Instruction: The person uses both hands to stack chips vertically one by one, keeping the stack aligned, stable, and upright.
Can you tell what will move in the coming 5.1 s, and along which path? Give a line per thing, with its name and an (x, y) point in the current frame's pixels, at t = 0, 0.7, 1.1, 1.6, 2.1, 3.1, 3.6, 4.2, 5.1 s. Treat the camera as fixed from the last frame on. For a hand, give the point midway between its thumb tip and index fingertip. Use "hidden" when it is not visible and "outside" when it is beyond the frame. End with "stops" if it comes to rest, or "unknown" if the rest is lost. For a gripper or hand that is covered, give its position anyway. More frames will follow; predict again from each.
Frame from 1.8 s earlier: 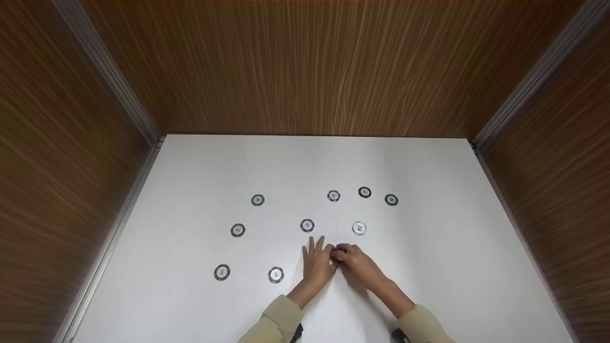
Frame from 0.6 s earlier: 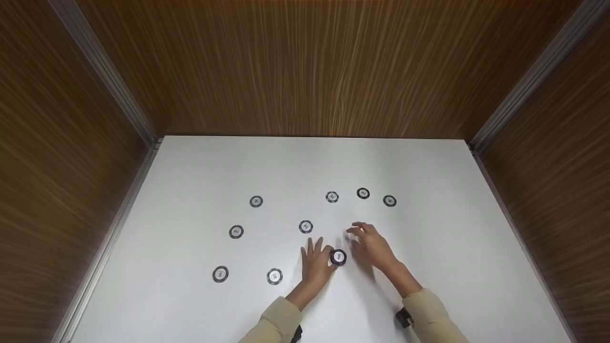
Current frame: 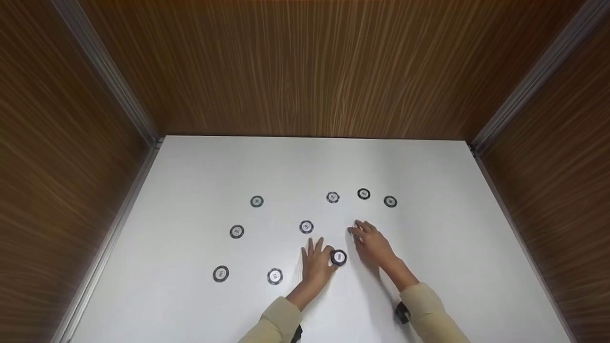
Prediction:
light blue poker chip: (356, 229) (357, 230) (356, 230) (353, 234) (349, 240) (339, 253) stops
right hand: (357, 231) (358, 231) (357, 233) (356, 237) (351, 245) (342, 258) stops

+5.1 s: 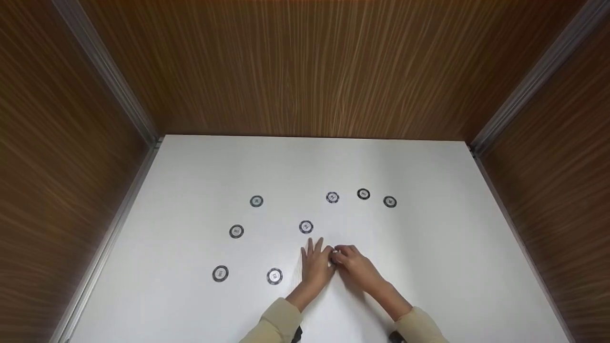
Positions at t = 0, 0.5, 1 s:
right hand: (338, 258) (339, 257) (355, 229)

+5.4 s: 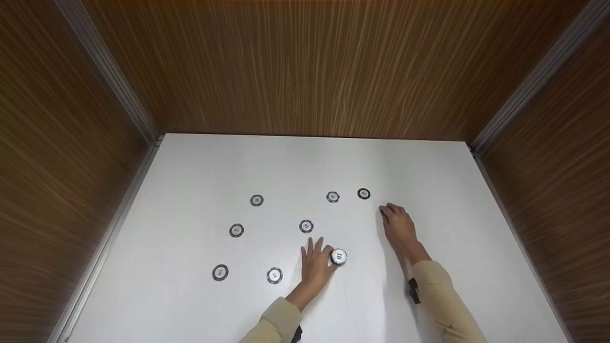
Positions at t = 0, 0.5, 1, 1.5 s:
green poker chip: (388, 208) (390, 208) (388, 211) (377, 221)
right hand: (387, 209) (386, 209) (384, 215) (377, 225)

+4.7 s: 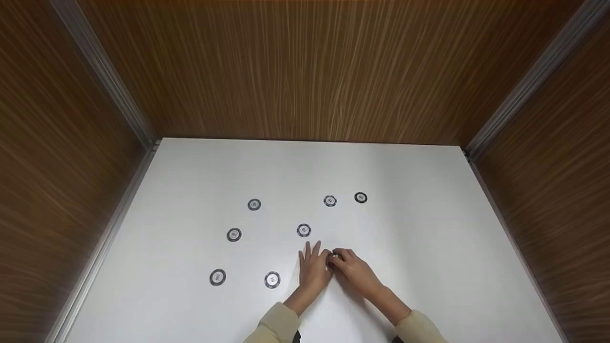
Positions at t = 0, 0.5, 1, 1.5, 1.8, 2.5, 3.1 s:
right hand: (336, 261) (337, 260) (336, 259) (337, 259) (337, 258) (352, 216) (361, 204)

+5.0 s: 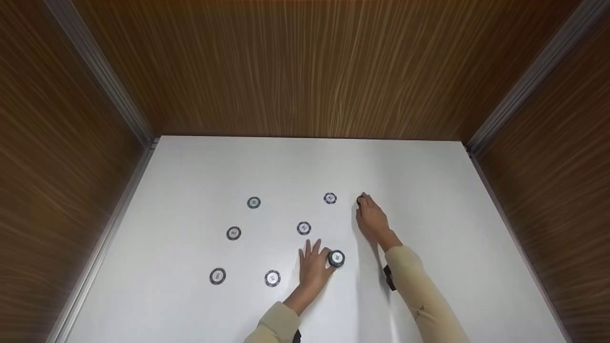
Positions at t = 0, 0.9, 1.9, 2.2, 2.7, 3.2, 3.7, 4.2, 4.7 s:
black poker chip: (361, 198) (361, 204) (361, 211) (359, 214) (356, 221) (354, 227) (349, 237) (343, 247) (339, 251)
right hand: (363, 202) (362, 204) (360, 214) (357, 217) (355, 224) (353, 231) (347, 241) (343, 251) (340, 255)

